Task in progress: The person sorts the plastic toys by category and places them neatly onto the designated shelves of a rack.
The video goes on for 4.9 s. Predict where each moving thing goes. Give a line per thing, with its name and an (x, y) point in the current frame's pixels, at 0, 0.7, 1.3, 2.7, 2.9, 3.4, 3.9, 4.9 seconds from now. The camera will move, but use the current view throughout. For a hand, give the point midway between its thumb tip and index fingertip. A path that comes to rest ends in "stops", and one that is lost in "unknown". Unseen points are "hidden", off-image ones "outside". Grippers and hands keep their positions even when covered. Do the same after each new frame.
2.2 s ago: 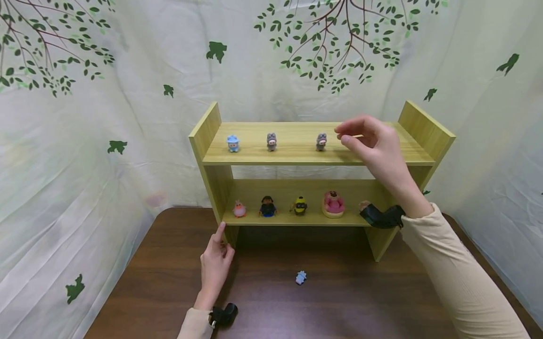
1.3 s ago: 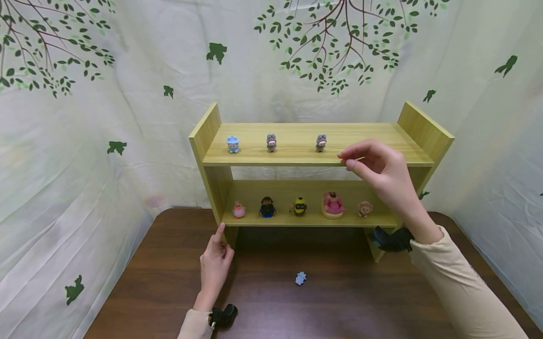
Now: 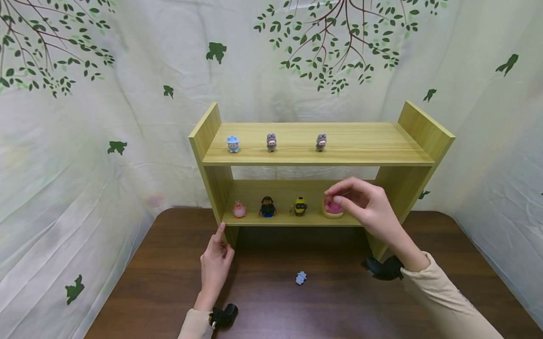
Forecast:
small light blue toy figure: (301, 278) (301, 278) (301, 278) (301, 278) (301, 278) (301, 278) (301, 278) (307, 268)
right hand: (324, 199) (314, 218) (307, 235) (297, 271) (295, 274) (293, 279) (292, 279) (296, 266)

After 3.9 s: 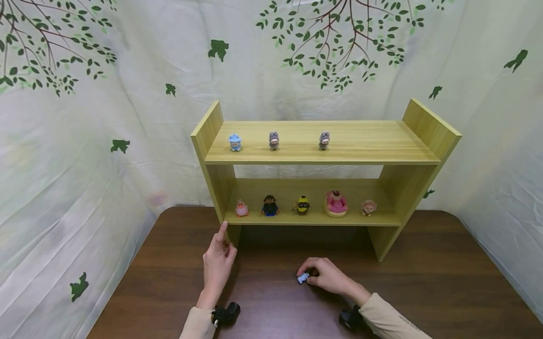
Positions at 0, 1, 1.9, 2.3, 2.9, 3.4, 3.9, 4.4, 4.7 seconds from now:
small light blue toy figure: (304, 278) (310, 267) (320, 249) (327, 241) (334, 231) (344, 217) (352, 202) (359, 188) (364, 180)
right hand: (294, 278) (299, 265) (309, 246) (316, 238) (323, 227) (333, 215) (342, 200) (351, 186) (355, 177)

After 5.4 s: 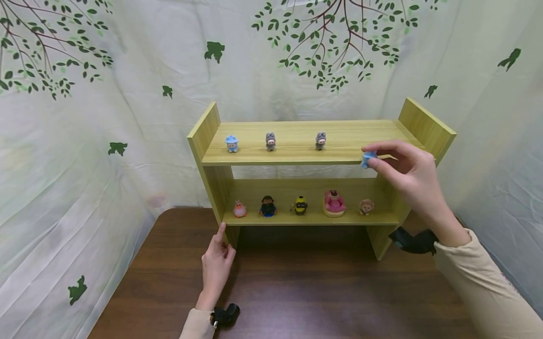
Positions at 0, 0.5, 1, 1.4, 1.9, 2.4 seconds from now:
small light blue toy figure: (368, 159) (373, 147) (375, 141) stops
right hand: (360, 157) (364, 144) (364, 137) (362, 138) (368, 135) (382, 138)

